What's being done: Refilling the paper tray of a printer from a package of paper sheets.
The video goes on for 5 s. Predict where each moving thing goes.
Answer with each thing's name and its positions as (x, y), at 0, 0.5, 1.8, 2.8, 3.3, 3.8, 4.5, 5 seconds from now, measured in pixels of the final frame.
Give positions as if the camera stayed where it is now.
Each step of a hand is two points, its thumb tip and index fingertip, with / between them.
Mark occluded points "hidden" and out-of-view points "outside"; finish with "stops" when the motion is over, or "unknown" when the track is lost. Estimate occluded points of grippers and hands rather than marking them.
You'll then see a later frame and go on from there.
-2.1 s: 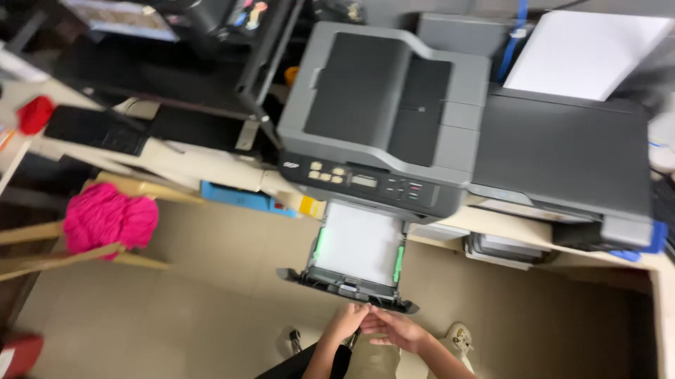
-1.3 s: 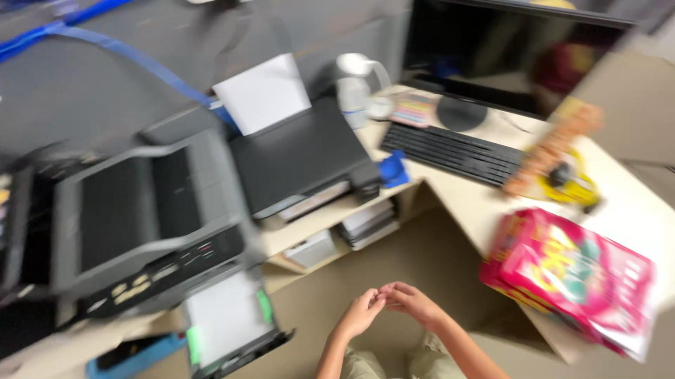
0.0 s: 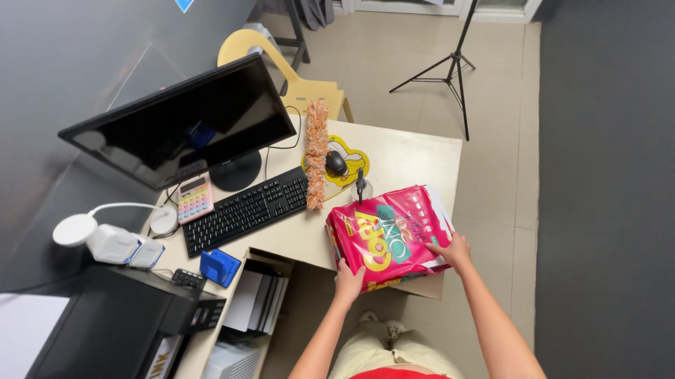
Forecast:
pink Copy One paper pack: (391, 236) (398, 230) (441, 153) (420, 151) stops
larger pink Copy One paper pack: (335, 244) (335, 244) (335, 244) (389, 239) (400, 237) (395, 239) (403, 238) (409, 238)
stack of white paper sheets: hidden hidden hidden hidden hidden (449, 213) (462, 218) (505, 199)
left hand: (363, 267)/(344, 257) (378, 262)/(370, 262) (407, 155)/(401, 155) (428, 196)/(417, 181) (441, 229)/(430, 216) (443, 250)/(431, 235) (445, 261)/(434, 242) (460, 229)/(444, 208)
right hand: (426, 245)/(448, 235) (441, 237)/(458, 228) (472, 168)/(470, 173) (454, 195)/(454, 198) (458, 226)/(455, 217) (456, 239)/(456, 217) (469, 229)/(470, 221) (542, 188)/(539, 178)

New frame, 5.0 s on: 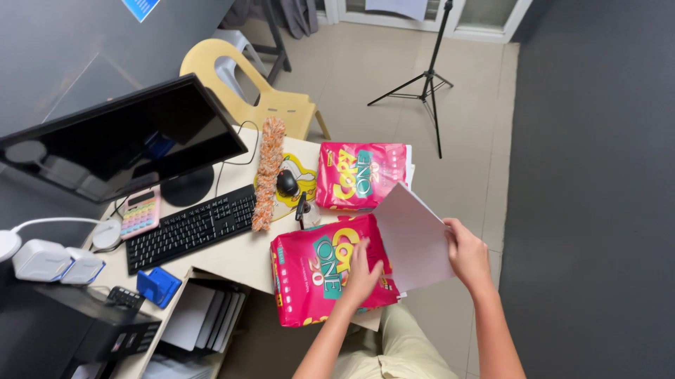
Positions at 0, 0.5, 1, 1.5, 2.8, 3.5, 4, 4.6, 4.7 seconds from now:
larger pink Copy One paper pack: (331, 271) (324, 283) stops
stack of white paper sheets: (413, 240) (378, 238) (313, 239) (316, 249) (314, 247) (320, 253) (276, 330) outside outside
left hand: (381, 264)/(368, 241) (347, 223)/(347, 217) (263, 242)/(266, 244) (275, 262)/(277, 256) (274, 259)/(276, 252) (289, 282)/(288, 278) outside outside outside
right hand: (448, 231)/(446, 221) (423, 245)/(412, 231) (352, 236)/(349, 233) (342, 253)/(341, 248) (344, 248)/(341, 240) (350, 256)/(348, 256) (307, 318)/(309, 317) outside outside

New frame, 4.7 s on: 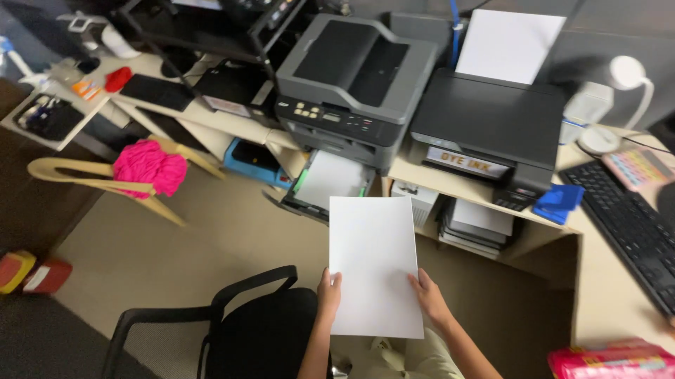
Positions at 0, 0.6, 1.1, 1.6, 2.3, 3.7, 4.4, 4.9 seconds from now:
stack of white paper sheets: (374, 266) (330, 215) (324, 197) (322, 184) (325, 181) (319, 166) (328, 175) (328, 174)
left hand: (339, 273)/(329, 267) (297, 214)/(290, 209) (294, 185)/(290, 180) (298, 168)/(294, 162) (286, 178)/(289, 172) (297, 170)/(294, 162) (314, 162)/(310, 153) (314, 163)/(308, 154)
right hand: (409, 275)/(412, 283) (355, 216)/(353, 223) (343, 200)/(339, 206) (336, 189)/(337, 191) (345, 191)/(347, 190) (329, 181)/(331, 175) (339, 173)/(350, 168) (336, 175)/(350, 173)

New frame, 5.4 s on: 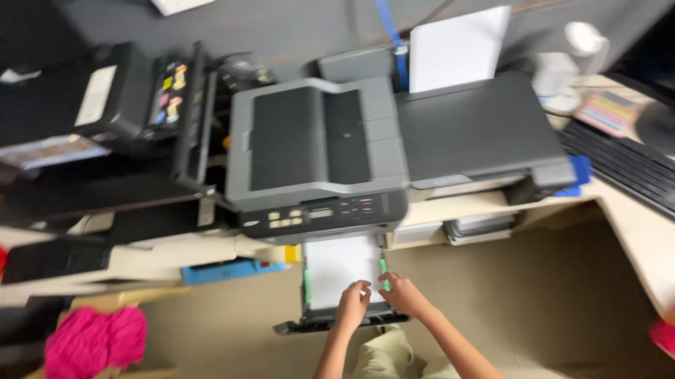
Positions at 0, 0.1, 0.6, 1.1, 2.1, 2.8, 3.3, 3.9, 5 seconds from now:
larger pink Copy One paper pack: (664, 337) (664, 337) (664, 337) (664, 337) outside outside outside outside outside
left hand: (370, 292)/(369, 283) (387, 299)/(386, 292) (566, 347)/(547, 352) outside outside outside outside outside outside
right hand: (380, 292)/(381, 279) (399, 294)/(402, 292) (600, 364)/(600, 377) outside outside outside outside outside outside

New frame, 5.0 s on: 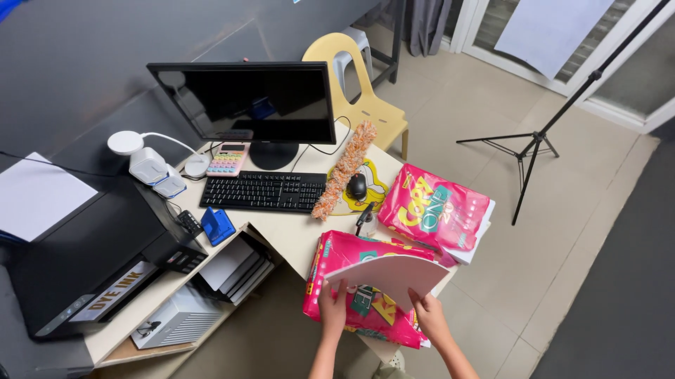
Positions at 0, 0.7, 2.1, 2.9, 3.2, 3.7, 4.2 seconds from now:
stack of white paper sheets: (386, 276) (201, 368) outside outside outside outside outside
left hand: (343, 280)/(341, 278) outside outside outside outside outside outside
right hand: (411, 292)/(410, 291) (258, 358)/(256, 347) outside outside outside outside outside

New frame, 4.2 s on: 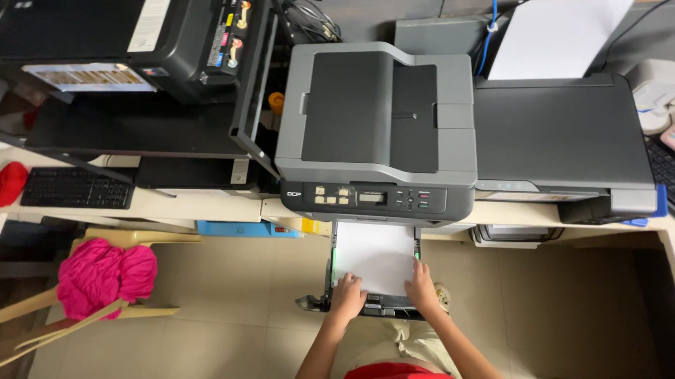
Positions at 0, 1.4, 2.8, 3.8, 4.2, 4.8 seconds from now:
left hand: (366, 290)/(360, 281) (471, 311)/(474, 301) outside outside outside outside
right hand: (408, 281)/(414, 256) (487, 331)/(485, 314) outside outside outside unknown

